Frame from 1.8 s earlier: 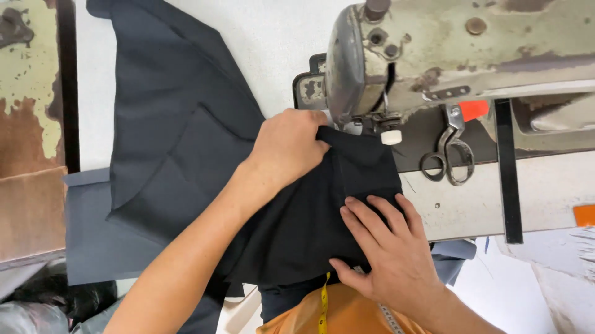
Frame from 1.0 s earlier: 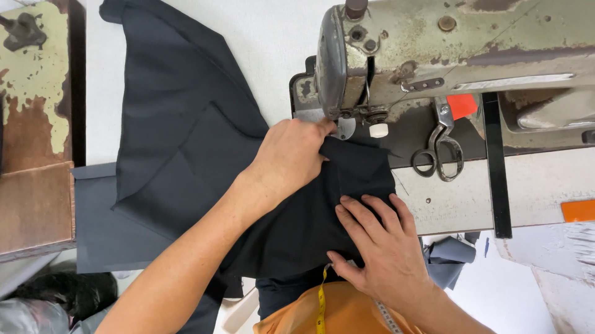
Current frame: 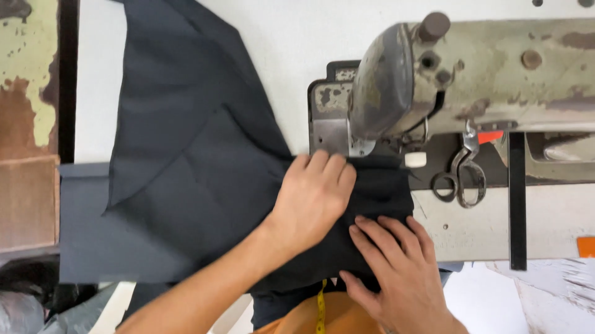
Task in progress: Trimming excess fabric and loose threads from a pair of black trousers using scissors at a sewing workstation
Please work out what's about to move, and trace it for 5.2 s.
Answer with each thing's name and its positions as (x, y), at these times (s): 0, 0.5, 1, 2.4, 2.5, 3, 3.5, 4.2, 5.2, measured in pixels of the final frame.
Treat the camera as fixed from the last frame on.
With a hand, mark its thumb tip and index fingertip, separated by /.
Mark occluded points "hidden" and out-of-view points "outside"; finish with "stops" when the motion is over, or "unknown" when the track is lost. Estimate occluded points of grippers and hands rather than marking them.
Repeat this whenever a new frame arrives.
black trousers: (237, 176) (237, 161) (237, 172) (258, 196) (254, 194) (248, 165) (253, 147) (254, 146) (254, 156)
left hand: (340, 176)/(340, 183) (342, 163)/(343, 168) (324, 172)/(328, 170) (359, 199)/(357, 176) (360, 216)/(357, 183) (355, 198)/(352, 164) (359, 178)/(352, 144) (363, 171)/(350, 135) (360, 180)/(360, 152)
right hand: (345, 270)/(351, 230) (343, 262)/(349, 227) (343, 268)/(351, 231) (351, 281)/(359, 241) (356, 269)/(362, 232) (363, 182)/(372, 143) (364, 138)/(374, 125) (390, 123)/(404, 137) (376, 152)/(390, 156)

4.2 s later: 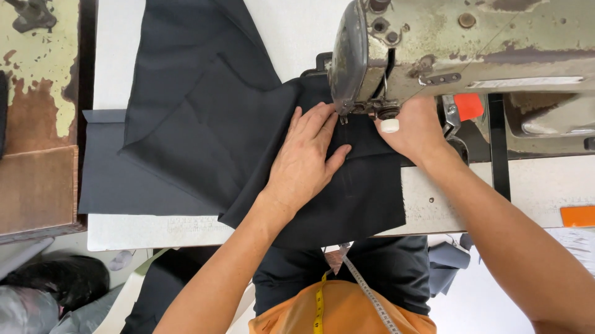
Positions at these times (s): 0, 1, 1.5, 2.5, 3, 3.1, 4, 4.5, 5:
black trousers: (249, 130) (248, 135) (250, 124) (245, 116) (245, 122) (245, 122) (245, 117) (251, 124) (243, 123)
left hand: (349, 147)/(336, 115) (346, 155)/(346, 130) (350, 145)/(336, 114) (344, 141)/(338, 111) (345, 145)/(329, 109) (345, 145)/(330, 109) (346, 142)/(333, 104) (345, 207)/(342, 187) (330, 133)/(324, 159)
right hand: (376, 106)/(390, 119) (361, 130)/(375, 135) (370, 106)/(381, 105) (566, 135)/(559, 137) (557, 143)/(551, 129) (555, 145)/(554, 127) (359, 176)/(353, 153) (358, 204)/(356, 169) (360, 171)/(363, 165)

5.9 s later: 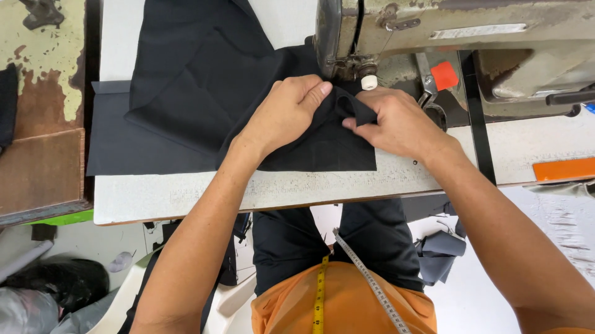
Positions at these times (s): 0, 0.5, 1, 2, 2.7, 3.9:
left hand: (323, 80)/(320, 109) (332, 114)/(332, 120) (332, 158)/(326, 136) (320, 151)/(326, 142) (344, 184)/(330, 149) (319, 154)/(332, 144)
right hand: (345, 127)/(359, 124) (352, 128)/(341, 119) (357, 127)/(344, 124) (351, 141)/(342, 133) (360, 126)/(345, 125) (356, 147)/(347, 139)

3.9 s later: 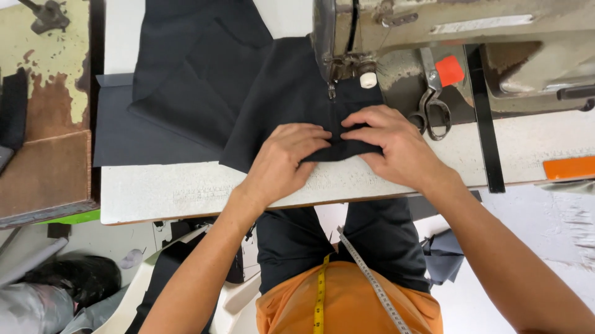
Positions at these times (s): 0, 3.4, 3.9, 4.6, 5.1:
black trousers: (244, 83) (239, 38) (243, 36) (191, 96) (187, 112)
metal tailor's scissors: (431, 95) (431, 95) (431, 95) (429, 91) (336, 202)
left hand: (318, 153)/(331, 143) (339, 109)/(327, 72) (340, 107)/(328, 75) (277, 164)/(264, 115) (282, 175)/(264, 123)

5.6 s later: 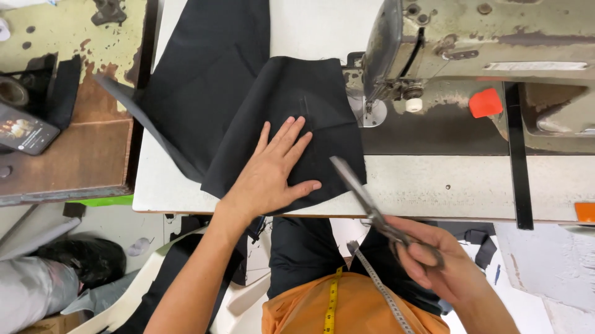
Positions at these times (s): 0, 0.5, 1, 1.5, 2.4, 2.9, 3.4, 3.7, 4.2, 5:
black trousers: (242, 113) (251, 108) (252, 109) (255, 143) (254, 143) (241, 131) (238, 143) (236, 142) (236, 144) (233, 137)
metal tailor's scissors: (379, 221) (387, 228) (362, 230) (385, 230) (362, 217) (365, 240) (421, 272) (363, 236) (352, 231) (488, 153)
left hand: (320, 184)/(311, 134) (309, 159)/(304, 168) (301, 161)/(290, 183) (333, 198)/(326, 170) (332, 150)/(332, 157) (307, 154)/(305, 153) (306, 181)/(300, 166) (299, 172)/(299, 175) (291, 171)/(294, 181) (290, 205)/(296, 193)
right hand: (411, 248)/(384, 218) (416, 244)/(373, 217) (382, 254)/(359, 223) (410, 247)/(374, 218) (388, 233)/(359, 213) (391, 262)/(367, 238) (457, 287)/(409, 269) (393, 251)/(363, 232) (376, 251)/(356, 224) (381, 137)/(375, 118)

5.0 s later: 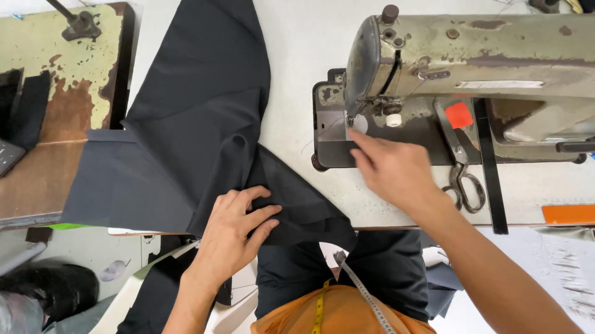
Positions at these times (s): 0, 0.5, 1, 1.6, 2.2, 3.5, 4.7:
black trousers: (214, 153) (209, 140) (227, 138) (251, 142) (263, 150) (264, 161) (308, 152)
left hand: (274, 220)/(280, 207) (272, 184)/(276, 194) (336, 191)/(331, 147) (326, 157)/(315, 121) (247, 123)/(231, 108) (356, 173)/(339, 132) (278, 202)/(293, 192)
right hand: (361, 149)/(354, 130) (377, 135)/(381, 144) (373, 121)/(390, 127) (353, 178)/(370, 142) (364, 180)/(380, 138) (359, 182)/(377, 138) unknown

